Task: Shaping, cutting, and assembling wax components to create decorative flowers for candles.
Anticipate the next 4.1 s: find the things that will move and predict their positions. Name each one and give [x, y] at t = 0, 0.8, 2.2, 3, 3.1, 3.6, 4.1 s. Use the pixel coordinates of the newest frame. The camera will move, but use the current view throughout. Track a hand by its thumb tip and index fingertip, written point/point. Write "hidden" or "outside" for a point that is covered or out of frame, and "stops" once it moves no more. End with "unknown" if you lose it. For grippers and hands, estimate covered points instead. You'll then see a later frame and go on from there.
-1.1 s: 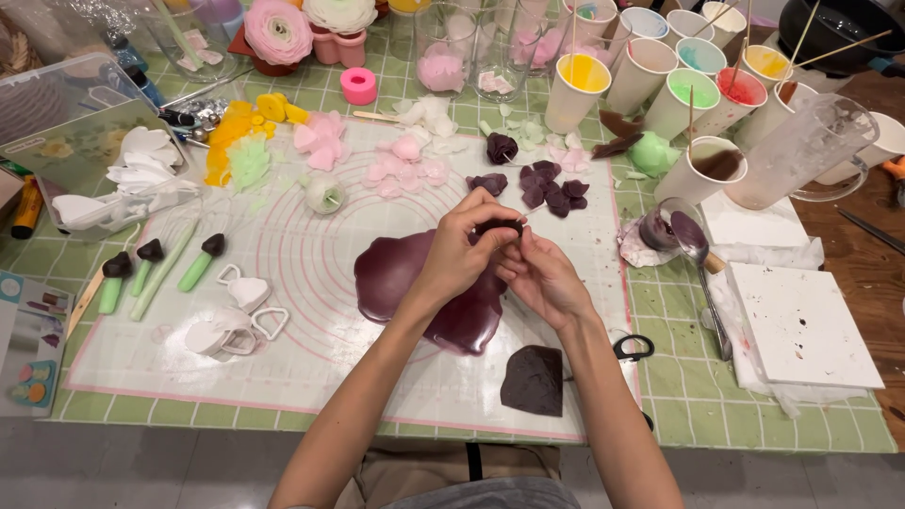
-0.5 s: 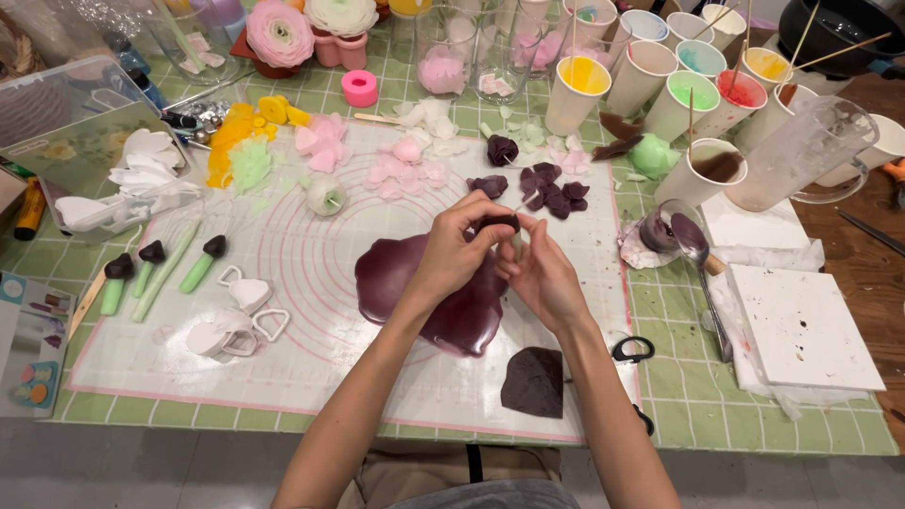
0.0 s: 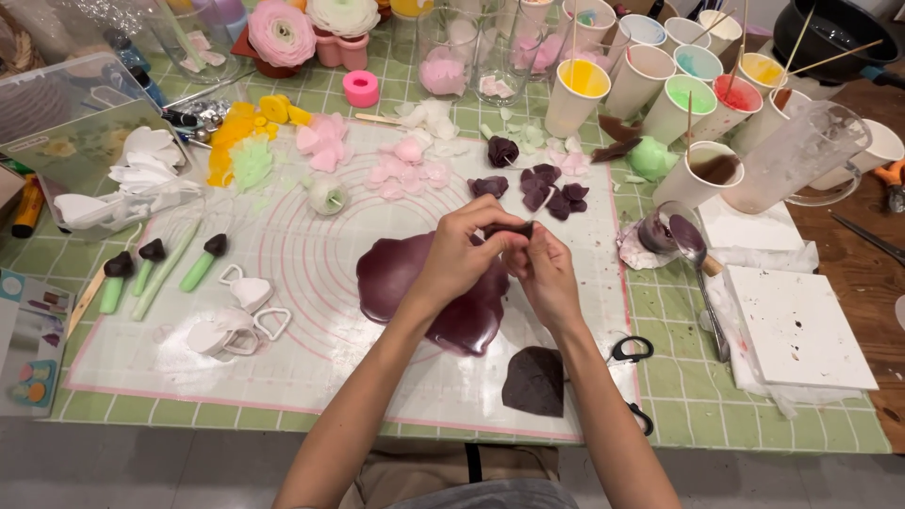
small dark purple wax bud: [512, 229] [523, 245] [508, 224] [522, 239] [522, 244] [515, 237] [516, 238]
left hand: [515, 233]/[515, 220] [520, 246]/[528, 242] [518, 229]/[504, 229] [523, 242]/[517, 238] [521, 245]/[510, 243] [522, 240]/[528, 233] [524, 240]/[522, 230]
right hand: [542, 227]/[515, 247] [545, 239]/[515, 262] [530, 237]/[507, 232] [541, 235]/[505, 246] [540, 239]/[504, 252] [536, 229]/[503, 238] [518, 245]/[510, 227]

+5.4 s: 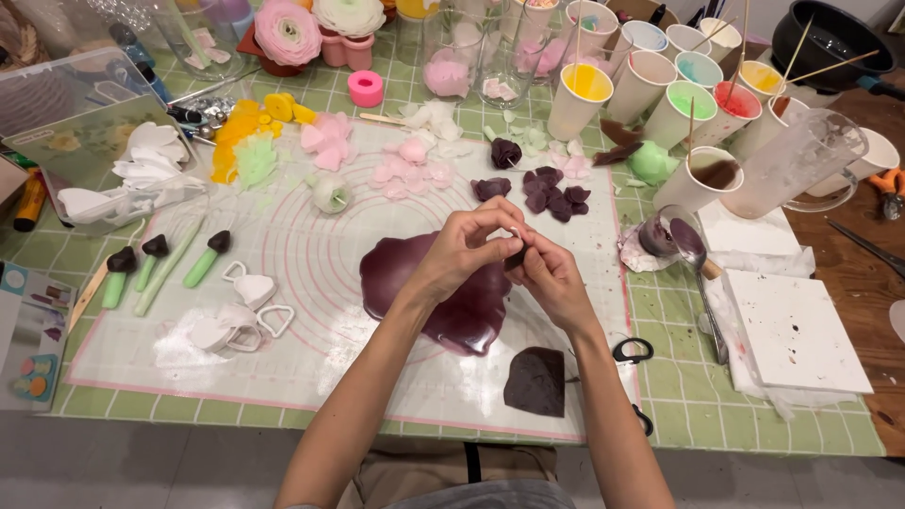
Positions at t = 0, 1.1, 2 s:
small dark purple wax bud: [515, 254] [530, 223] [542, 225]
left hand: [519, 248]/[526, 244] [525, 231]/[532, 204] [542, 259]/[542, 221]
right hand: [531, 250]/[503, 233] [534, 235]/[528, 222] [547, 234]/[544, 212]

